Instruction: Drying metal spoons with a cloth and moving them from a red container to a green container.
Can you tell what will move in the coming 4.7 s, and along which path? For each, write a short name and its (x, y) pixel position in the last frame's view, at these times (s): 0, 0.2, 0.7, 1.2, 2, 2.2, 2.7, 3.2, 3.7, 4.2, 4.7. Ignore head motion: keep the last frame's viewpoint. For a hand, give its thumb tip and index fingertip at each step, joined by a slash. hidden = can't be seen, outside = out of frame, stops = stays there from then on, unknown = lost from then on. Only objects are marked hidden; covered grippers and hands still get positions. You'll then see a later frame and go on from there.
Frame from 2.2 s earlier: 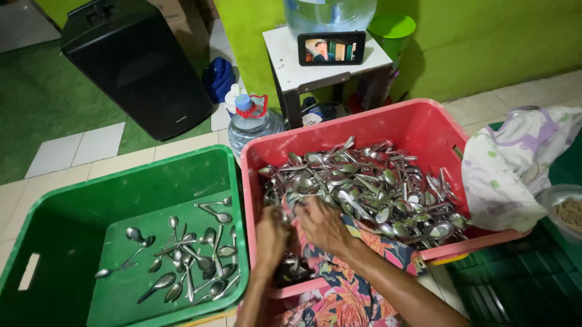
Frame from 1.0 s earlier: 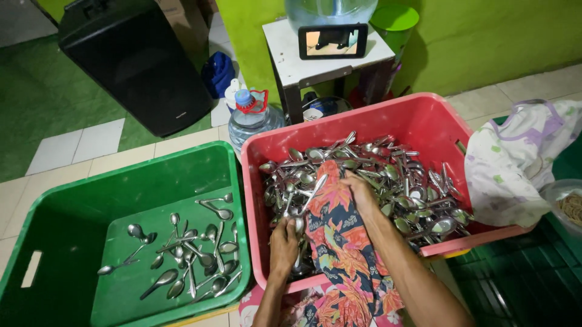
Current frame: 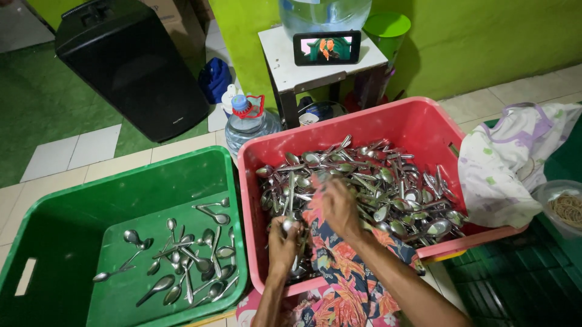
bunch of metal spoons: (290, 218) (290, 222) (294, 221) (309, 222) (314, 193) (303, 195) (287, 205) (301, 217) (293, 213) (303, 206) (312, 206)
left hand: (298, 224)/(295, 225) (297, 225)/(293, 219) (304, 226)/(300, 225) (323, 228)/(315, 217) (311, 224)/(311, 232) (281, 203)/(279, 190) (289, 207)/(293, 213) (297, 221)/(306, 238) (296, 221)/(298, 224) (296, 222)/(301, 227) (293, 212)/(290, 218)
right hand: (328, 194)/(323, 188) (305, 219)/(293, 210) (342, 180)/(340, 175) (317, 196)/(318, 198) (312, 195)/(311, 201) (308, 208)/(309, 215) (335, 189)/(334, 185) (334, 181)/(334, 176) (309, 205)/(312, 199) (340, 178)/(337, 181) (308, 198)/(304, 206)

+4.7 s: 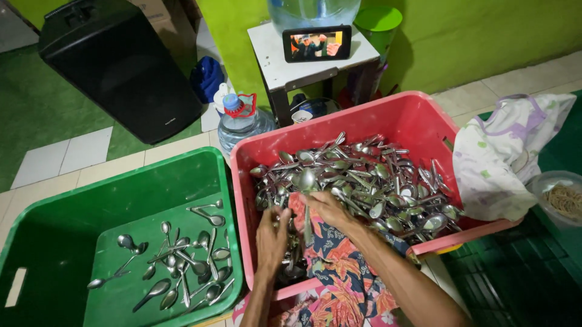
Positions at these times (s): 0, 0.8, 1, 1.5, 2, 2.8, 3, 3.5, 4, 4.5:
floral cloth: (338, 263) (343, 262) (342, 235) (346, 236) (344, 236) (340, 250) (333, 255) (334, 244) (366, 258) (359, 239)
bunch of metal spoons: (306, 204) (247, 180) (194, 193) (204, 240) hidden hidden hidden hidden hidden hidden
left hand: (288, 211)/(285, 218) (245, 176)/(248, 165) (196, 185)/(198, 178) (203, 236)/(202, 230) (306, 220)/(305, 203) (278, 207)/(292, 200) (276, 209)/(295, 204) (272, 208)/(283, 199) (289, 209)/(301, 200) (274, 215)/(289, 206)
right hand: (302, 197)/(298, 205) (307, 205)/(303, 189) (348, 171)/(347, 160) (338, 174)/(338, 158) (331, 174)/(333, 171) (364, 214)/(343, 208) (360, 217)/(348, 208) (385, 186)/(387, 192) (507, 203)/(457, 201) (417, 262)/(400, 252)

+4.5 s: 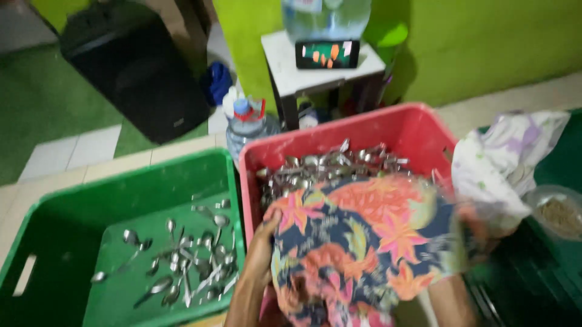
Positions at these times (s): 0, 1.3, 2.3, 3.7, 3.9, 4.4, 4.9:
floral cloth: (359, 243) (410, 281) (369, 248) (348, 278) (347, 274) (342, 265) (345, 265)
bunch of metal spoons: hidden hidden (297, 187) (283, 215) (283, 223) (306, 222) (283, 227)
left hand: (279, 213)/(294, 206) (376, 252)/(370, 249) (313, 193)/(303, 189) (290, 224)/(289, 224) (291, 227)/(291, 229) (297, 233)/(300, 235) (284, 227)/(284, 227)
right hand: (414, 269)/(398, 260) (447, 284)/(417, 243) (357, 199)/(362, 198) (310, 213)/(297, 198) (325, 201)/(319, 187) (323, 203)/(313, 195) (320, 198)/(322, 201)

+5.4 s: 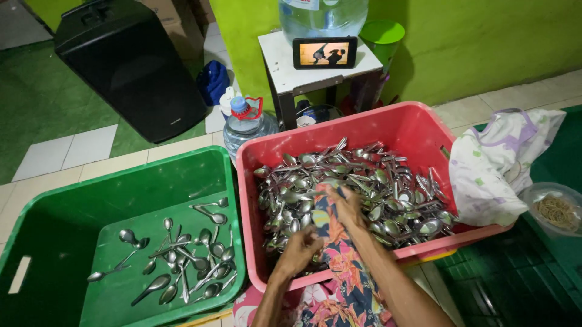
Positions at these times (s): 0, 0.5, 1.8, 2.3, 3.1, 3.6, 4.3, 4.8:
bunch of metal spoons: (307, 229) (288, 218) (304, 215) (291, 211) (270, 204) hidden hidden hidden
left hand: (324, 238)/(317, 226) (302, 215)/(309, 213) (299, 221)/(304, 234) (295, 219)/(298, 219) (269, 216)/(277, 217) (202, 213)/(219, 208) (282, 182)/(271, 187) (269, 199)/(267, 197)
right hand: (327, 188)/(324, 188) (309, 201)/(306, 201) (334, 186)/(341, 184) (306, 210)/(301, 192) (340, 186)/(347, 193) (336, 186)/(341, 189) (335, 189)/(341, 188) (335, 190)/(340, 184)

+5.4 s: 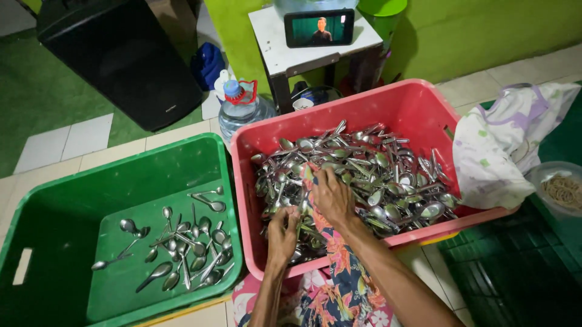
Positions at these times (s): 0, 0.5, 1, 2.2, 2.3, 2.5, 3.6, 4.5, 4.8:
floral cloth: (344, 254) (342, 244) (340, 241) (344, 247) (343, 249) (340, 247) (343, 250) stops
bunch of metal spoons: (293, 209) (293, 202) (302, 199) (308, 214) (309, 213) (296, 208) (296, 199) (291, 199) (294, 204)
left hand: (295, 212)/(298, 212) (287, 213)/(291, 213) (295, 217)/(297, 219) (325, 226)/(322, 214) (324, 222)/(320, 217) (306, 205)/(305, 208) (288, 207)/(294, 216) (301, 208)/(295, 190) (304, 205)/(298, 198)
right hand: (315, 185)/(319, 176) (330, 173)/(327, 168) (329, 175)/(322, 167) (320, 181)/(322, 178) (318, 182)/(319, 178) (316, 182)/(319, 185) (322, 185)/(322, 191) (298, 200)/(296, 203) (301, 196)/(301, 201)

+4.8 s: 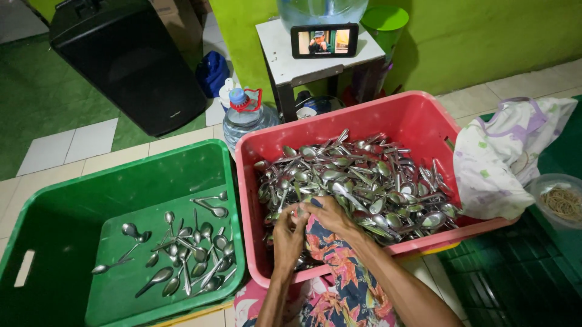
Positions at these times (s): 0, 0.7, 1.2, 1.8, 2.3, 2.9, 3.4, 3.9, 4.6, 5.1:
bunch of metal spoons: (296, 213) (291, 209) (222, 219) (191, 251) hidden hidden hidden hidden hidden hidden
bunch of metal spoons: hidden hidden hidden hidden (269, 174) (279, 187) (283, 198) (292, 205) (293, 202) (300, 208)
left hand: (306, 214)/(300, 207) (293, 216)/(295, 210) (246, 216)/(251, 214) (279, 200)/(273, 193) (270, 182)/(266, 178) (284, 204)/(280, 206) (275, 206)/(292, 212) (288, 207)/(299, 217) (297, 211)/(293, 209) (304, 216)/(297, 210)
right hand: (303, 205)/(302, 211) (303, 213)/(293, 200) (333, 191)/(332, 183) (333, 189)/(333, 184) (330, 190)/(332, 179) (328, 192)/(331, 181) (328, 194)/(330, 182) (313, 204)/(300, 189) (328, 187)/(322, 171) (317, 198)/(306, 184)

